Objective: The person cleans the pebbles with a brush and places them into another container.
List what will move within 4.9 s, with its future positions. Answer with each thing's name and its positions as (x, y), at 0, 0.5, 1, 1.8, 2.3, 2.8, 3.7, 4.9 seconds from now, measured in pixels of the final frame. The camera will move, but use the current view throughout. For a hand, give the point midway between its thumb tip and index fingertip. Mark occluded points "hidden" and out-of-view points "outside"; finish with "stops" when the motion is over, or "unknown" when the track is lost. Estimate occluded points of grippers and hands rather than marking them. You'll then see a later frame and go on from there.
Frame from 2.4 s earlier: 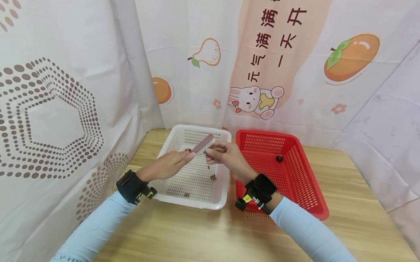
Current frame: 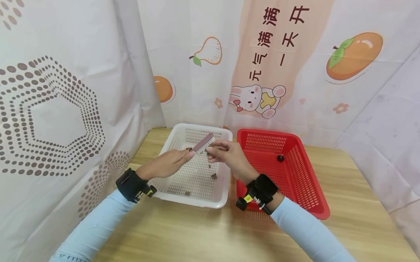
yellow-brown pebble: (211, 145) (215, 141) (217, 139) (217, 139) (216, 139) (212, 145) (216, 140) (213, 146)

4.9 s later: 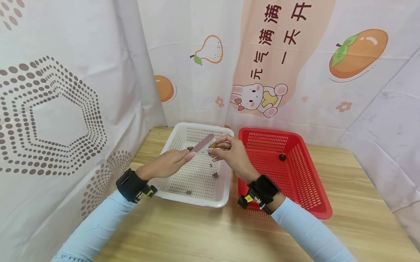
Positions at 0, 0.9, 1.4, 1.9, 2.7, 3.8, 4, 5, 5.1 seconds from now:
yellow-brown pebble: (215, 145) (212, 145) (213, 146) (224, 148) (253, 149) (269, 150) (271, 152) hidden hidden
right hand: (216, 147) (215, 145) (212, 147) (226, 147) (257, 148) (273, 150) (275, 151) (282, 158) (283, 159)

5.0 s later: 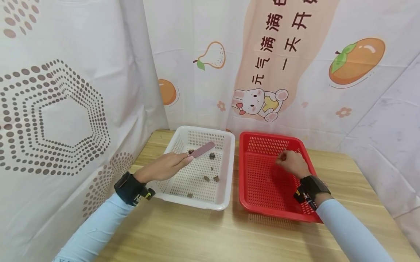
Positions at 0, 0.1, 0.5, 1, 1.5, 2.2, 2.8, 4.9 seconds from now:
pink scrub brush: (201, 151) (201, 151) (200, 151) (200, 151) (199, 150) (200, 149) (201, 146) (189, 143)
left hand: (191, 164) (191, 164) (191, 164) (190, 164) (188, 164) (189, 163) (189, 161) (179, 157)
right hand: (283, 162) (284, 163) (287, 167) (291, 170) (290, 170) (289, 168) (238, 146) unknown

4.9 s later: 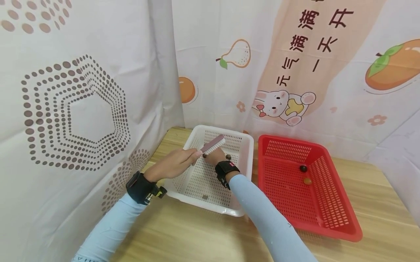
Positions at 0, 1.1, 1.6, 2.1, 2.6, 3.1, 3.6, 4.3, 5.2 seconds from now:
pink scrub brush: (210, 145) (206, 146) (204, 144) (207, 144) (211, 145) (217, 150) (218, 149) (221, 147) (222, 148)
dark muddy pebble: hidden hidden (222, 138) (230, 148) (233, 158) (231, 157) (235, 152) (235, 152) (238, 150)
left hand: (199, 159) (195, 161) (194, 158) (196, 158) (199, 160) (205, 164) (208, 165) (211, 162) (212, 162)

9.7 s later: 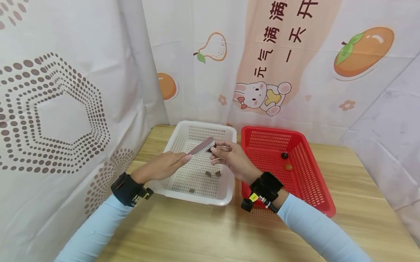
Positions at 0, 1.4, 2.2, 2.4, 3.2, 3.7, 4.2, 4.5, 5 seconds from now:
dark muddy pebble: (214, 146) (213, 150) (215, 148) (214, 150) (215, 148) (213, 150) (215, 149) (216, 149) (211, 155)

